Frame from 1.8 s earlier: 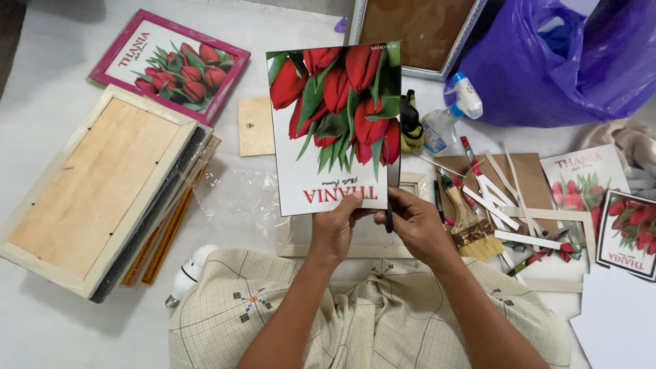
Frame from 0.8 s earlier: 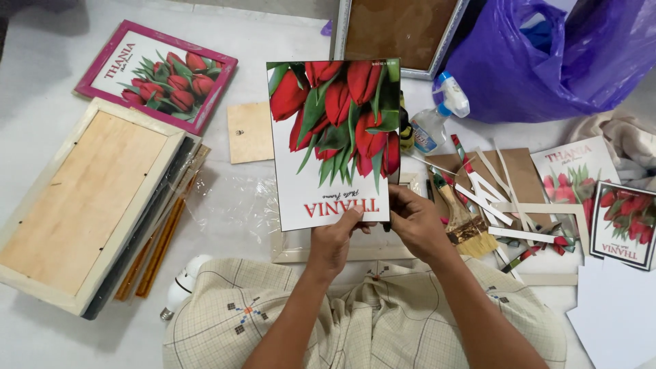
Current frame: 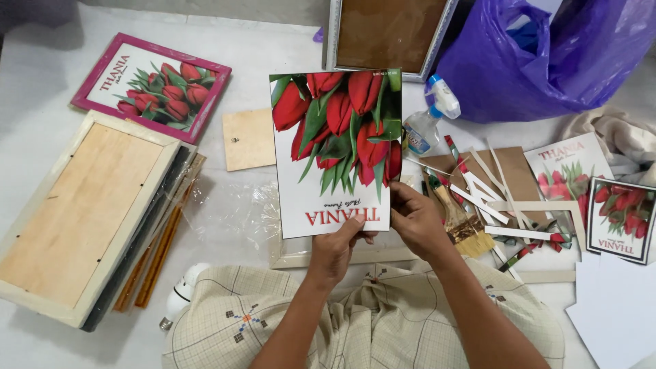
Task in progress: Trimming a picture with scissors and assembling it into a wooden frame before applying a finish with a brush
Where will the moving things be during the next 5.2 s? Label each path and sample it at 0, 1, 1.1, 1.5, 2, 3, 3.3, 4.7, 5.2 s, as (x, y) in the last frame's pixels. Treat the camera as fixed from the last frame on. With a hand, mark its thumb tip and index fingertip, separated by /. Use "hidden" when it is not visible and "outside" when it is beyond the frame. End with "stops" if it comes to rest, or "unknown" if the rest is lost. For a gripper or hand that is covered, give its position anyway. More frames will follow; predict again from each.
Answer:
red tulip picture card: (336, 153) (353, 152) (363, 148) (333, 183) (323, 183) (330, 201) (332, 201) (339, 211) (346, 224)
black-handled scissors: (391, 195) (404, 182) (414, 181) (391, 196) (380, 193) (386, 195) (387, 194) (392, 182) (402, 178)
left hand: (361, 215)/(361, 212) (352, 236)/(343, 206) (282, 213)/(299, 188) (291, 180)/(282, 158) (278, 174)/(278, 160) (290, 175)/(293, 165) (299, 180)/(299, 167) (305, 185)/(309, 171) (316, 192)/(320, 179)
right hand: (378, 211)/(376, 189) (394, 200)/(392, 187) (403, 200)/(399, 185) (387, 220)/(379, 198) (376, 220)/(368, 197) (377, 223)/(371, 203) (378, 222)/(372, 202) (381, 213)/(375, 195) (389, 208)/(384, 191)

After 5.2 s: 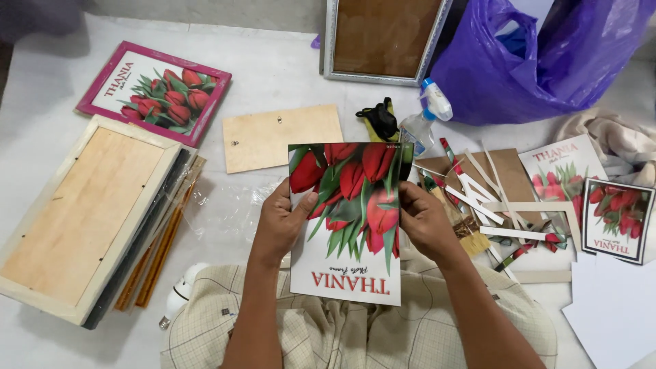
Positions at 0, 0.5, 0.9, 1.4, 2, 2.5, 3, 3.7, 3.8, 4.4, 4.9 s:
red tulip picture card: (345, 223) (342, 221) (270, 160) (257, 159) (266, 144) (335, 158) (376, 191) (342, 135) (348, 137) (283, 135) (259, 133)
black-handled scissors: (400, 179) (397, 178) (430, 172) (371, 207) (483, 181) (441, 176) (475, 173) (403, 181) (403, 179) (375, 204) (346, 222)
tulip-printed paper strip: hidden (404, 176) (404, 176) (368, 218) (457, 181) hidden hidden hidden hidden hidden hidden
left hand: (316, 192)/(320, 180) (316, 193)/(319, 182) (236, 170)/(223, 160) (220, 182)/(205, 171) (247, 186)/(237, 176) (320, 200)/(316, 195) (318, 220)/(322, 202) (337, 204)/(325, 186) (341, 207)/(328, 187) (317, 188)/(306, 179) (294, 186)/(286, 177)
right hand: (387, 209)/(382, 193) (388, 207)/(383, 188) (405, 188)/(428, 171) (380, 218)/(371, 203) (473, 200)/(483, 183) (410, 189)/(436, 173) (450, 197)/(471, 165) (378, 199)/(394, 178) (378, 199)/(392, 178) (359, 229)/(375, 203) (342, 250)/(338, 219)

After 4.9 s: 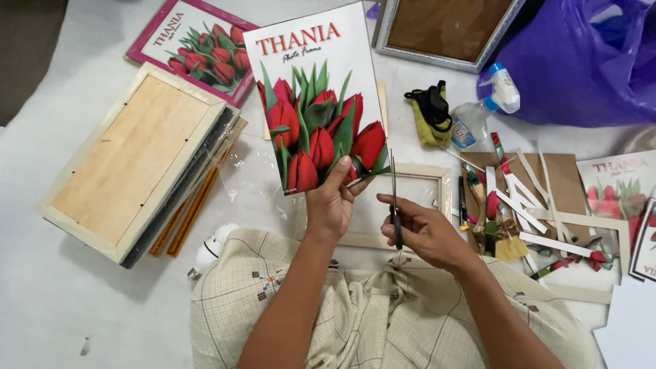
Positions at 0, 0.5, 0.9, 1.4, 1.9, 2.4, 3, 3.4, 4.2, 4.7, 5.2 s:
red tulip picture card: (319, 99) (336, 101) (338, 100) (338, 98) (344, 100) (336, 124) (336, 123) (334, 125) (335, 125) (341, 133) (351, 142)
black-handled scissors: (395, 203) (391, 202) (393, 200) (393, 200) (400, 194) (399, 202) (400, 194) (397, 193) (398, 192) (408, 188) (406, 189)
left hand: (347, 159)/(339, 149) (368, 161)/(357, 157) (375, 154)/(362, 163) (369, 165)/(360, 156) (363, 177)/(353, 152) (321, 150)/(314, 147) (324, 150)/(317, 157) (319, 148)/(314, 156) (317, 153)/(313, 160) (326, 158)/(322, 167) (328, 156)/(327, 167)
right hand: (388, 231)/(385, 199) (382, 226)/(378, 199) (384, 223)/(377, 198) (387, 224)/(381, 205) (392, 220)/(386, 205) (395, 230)/(407, 207) (391, 217)/(393, 207) (390, 216)/(395, 211) (390, 218)/(395, 214) (413, 199)/(402, 209) (400, 208)/(400, 211)

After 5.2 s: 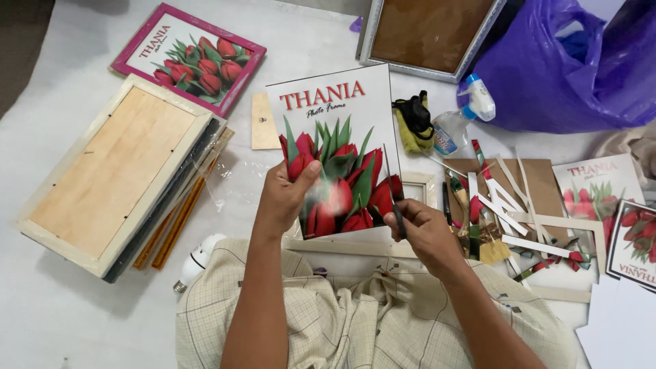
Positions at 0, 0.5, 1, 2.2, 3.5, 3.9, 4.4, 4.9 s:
red tulip picture card: (338, 152) (336, 150) (335, 149) (353, 167) (362, 182) (363, 182) (370, 195) (371, 195)
black-handled scissors: (393, 197) (391, 200) (391, 200) (403, 194) (410, 186) (412, 185) (421, 181) (423, 180)
left hand: (316, 166)/(315, 176) (311, 163)/(312, 176) (312, 164)/(314, 175) (332, 173)/(330, 179) (341, 180)/(338, 192) (343, 181)/(339, 193) (346, 193)/(341, 203) (351, 194)/(342, 207)
right hand: (387, 215)/(387, 219) (384, 219)/(384, 221) (384, 217)/(384, 220) (394, 213)/(394, 215) (400, 203)/(398, 212) (404, 201)/(401, 212) (409, 194)/(408, 209) (412, 192)/(411, 207)

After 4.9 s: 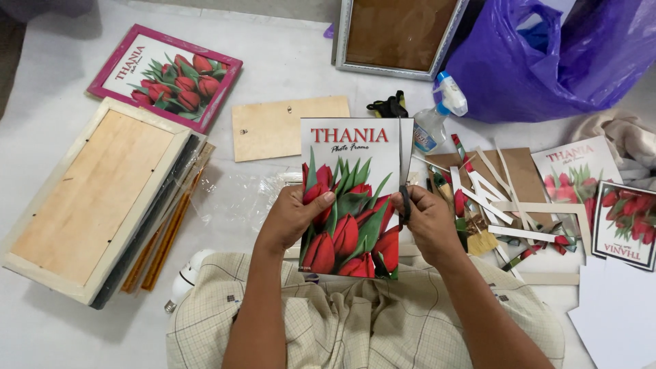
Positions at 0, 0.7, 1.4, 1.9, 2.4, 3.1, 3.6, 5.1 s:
red tulip picture card: (352, 197) (358, 208) (356, 209) (305, 164) (293, 160) (295, 164) (303, 177) (250, 206)
black-handled scissors: (402, 177) (410, 172) (410, 171) (416, 175) (381, 190) (385, 209) (383, 226) (388, 237)
white-backed paper strip: hidden hidden hidden (388, 192) (388, 192) (387, 202) (380, 206) (385, 213)
left hand: (331, 197)/(324, 211) (338, 207)/(330, 220) (337, 209)/(330, 220) (292, 185)/(286, 183) (284, 184)/(277, 181) (283, 187)/(276, 183) (291, 196)/(285, 192) (258, 216)/(249, 213)
right hand: (393, 191)/(393, 205) (400, 187)/(400, 201) (402, 188)/(403, 202) (409, 193)/(421, 177) (378, 205)/(396, 191) (382, 222)/(395, 204) (380, 234)/(395, 218) (391, 237)/(405, 225)

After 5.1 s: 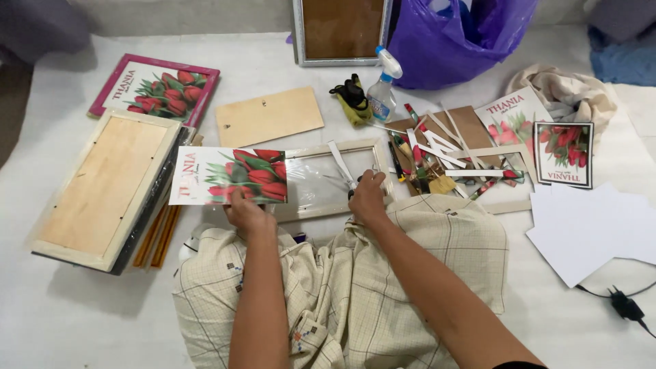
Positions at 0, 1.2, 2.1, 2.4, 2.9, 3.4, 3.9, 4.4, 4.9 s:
red tulip picture card: (231, 176) (186, 157) (331, 131) (352, 132) (340, 154) (341, 164) (340, 176) (336, 178) (331, 182)
black-handled scissors: (348, 184) (427, 162) (408, 157) stops
white-backed paper strip: (343, 167) (429, 148) hidden hidden hidden hidden hidden hidden hidden
clear plastic wrap: (208, 215) (208, 215) (208, 215) (223, 185) (216, 181) (218, 184) (221, 191) stops
left hand: (238, 182)/(232, 185) (203, 179)/(195, 176) (288, 184)/(279, 173) (242, 204)/(233, 180) (239, 196)/(227, 178) (245, 199)/(235, 190) (208, 172)/(199, 175) (203, 174)/(192, 183) (181, 177)/(170, 186)
right hand: (357, 193)/(367, 180) (441, 162)/(443, 167) (384, 135)/(381, 136) (385, 128)/(380, 126) (371, 149)/(376, 139) (374, 157)/(377, 150) (376, 169)/(384, 165) (373, 173)/(381, 168) (371, 177)/(378, 172)

